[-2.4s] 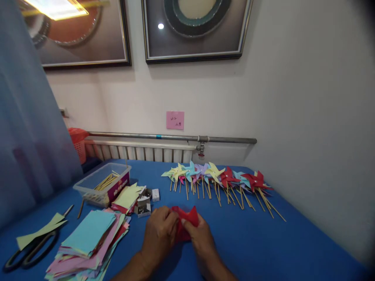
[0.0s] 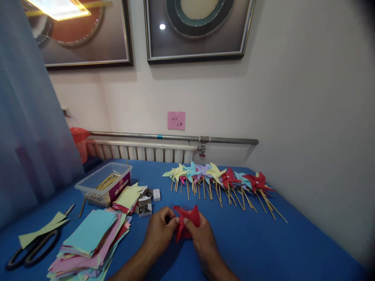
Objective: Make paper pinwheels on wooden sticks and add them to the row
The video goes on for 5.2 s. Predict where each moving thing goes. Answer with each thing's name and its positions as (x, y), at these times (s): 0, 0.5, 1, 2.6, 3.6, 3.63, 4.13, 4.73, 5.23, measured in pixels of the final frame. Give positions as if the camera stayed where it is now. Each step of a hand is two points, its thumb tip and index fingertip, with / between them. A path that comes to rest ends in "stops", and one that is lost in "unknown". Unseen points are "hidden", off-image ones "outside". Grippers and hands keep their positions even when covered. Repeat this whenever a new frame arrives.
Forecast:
red paper pinwheel: (186, 222) (182, 225) (181, 227) (180, 229) (181, 230) (181, 230) (181, 230) (182, 228) (178, 232)
left hand: (178, 216)/(174, 224) (183, 221)/(174, 223) (180, 222)/(172, 223) (182, 218)/(174, 223) (182, 217)/(174, 223) (182, 217)/(174, 223) (183, 215)/(174, 224) (180, 214)/(174, 220) (175, 208)/(172, 215)
right hand: (182, 217)/(184, 212) (179, 221)/(182, 217) (177, 221)/(179, 217) (178, 223)/(181, 220) (179, 223)/(181, 219) (179, 223)/(181, 219) (179, 222)/(181, 219) (180, 220)/(182, 217) (176, 228)/(179, 223)

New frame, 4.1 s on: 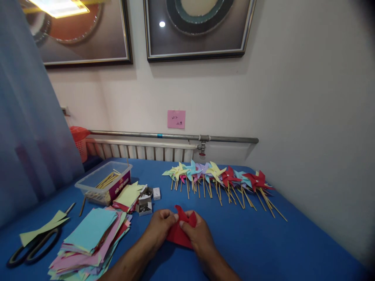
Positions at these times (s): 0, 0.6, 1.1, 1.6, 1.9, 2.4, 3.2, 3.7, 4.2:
left hand: (183, 214)/(174, 222) (180, 212)/(174, 218) (174, 206)/(172, 214) (170, 199)/(173, 209) (182, 214)/(176, 219) (183, 219)/(175, 223) (180, 220)/(173, 223) (177, 222)/(174, 224) (179, 225)/(174, 227)
right hand: (179, 220)/(181, 218) (180, 219)/(181, 216) (176, 227)/(179, 221) (178, 221)/(181, 216) (181, 218)/(184, 215) (181, 215)/(186, 212) (180, 215)/(184, 213) (184, 209)/(185, 215) (182, 215)/(184, 221)

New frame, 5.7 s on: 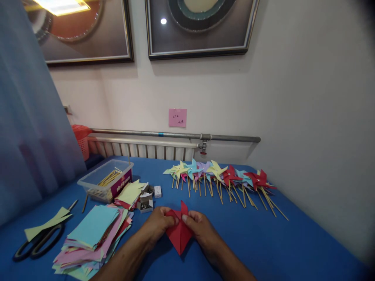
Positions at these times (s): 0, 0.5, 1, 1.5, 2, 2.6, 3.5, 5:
left hand: (180, 220)/(173, 222) (179, 218)/(177, 212) (176, 214)/(177, 218) (173, 213)/(182, 217) (175, 216)/(182, 220) (175, 213)/(176, 218) (180, 214)/(176, 212) (180, 214)/(179, 215)
right hand: (181, 214)/(181, 222) (176, 215)/(176, 220) (178, 216)/(180, 220) (178, 219)/(181, 221) (179, 217)/(180, 220) (181, 216)/(182, 222) (178, 216)/(178, 218) (185, 207)/(184, 216)

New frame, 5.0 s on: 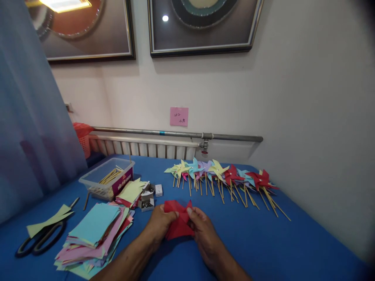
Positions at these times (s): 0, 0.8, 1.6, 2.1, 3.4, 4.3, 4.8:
red paper pinwheel: (179, 219) (178, 229) (178, 227) (182, 226) (186, 224) (185, 221) (183, 221)
left hand: (181, 213)/(180, 214) (184, 229)/(181, 231) (185, 225)/(180, 225) (177, 212)/(179, 218) (183, 218)/(184, 224) (175, 210)/(179, 212) (185, 218)/(180, 214)
right hand: (187, 206)/(186, 215) (184, 227)/(180, 214) (180, 226)/(181, 217) (183, 222)/(185, 216) (185, 221)/(187, 216) (182, 216)/(187, 213) (183, 219)/(183, 213)

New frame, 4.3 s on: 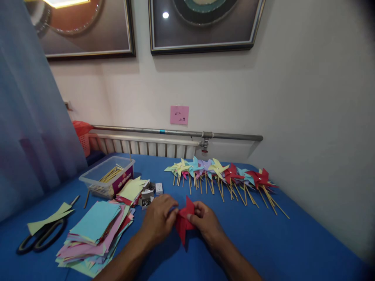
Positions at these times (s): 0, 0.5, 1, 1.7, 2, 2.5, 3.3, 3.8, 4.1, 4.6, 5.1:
left hand: (176, 208)/(179, 210) (185, 216)/(181, 212) (183, 220)/(181, 215) (179, 205)/(176, 204) (187, 211)/(181, 209) (176, 202)/(174, 208) (182, 210)/(183, 218) (182, 210)/(181, 220) (183, 211)/(182, 219) (182, 212)/(183, 218) (176, 206)/(178, 213)

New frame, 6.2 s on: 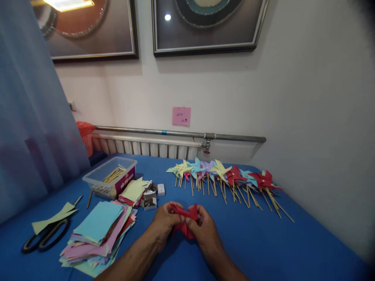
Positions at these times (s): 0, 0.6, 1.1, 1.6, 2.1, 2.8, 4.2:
right hand: (184, 216)/(188, 210) (184, 216)/(183, 210) (180, 217)/(178, 210) (183, 212)/(180, 210) (184, 211)/(181, 208) (183, 213)/(181, 210) (183, 215)/(181, 211)

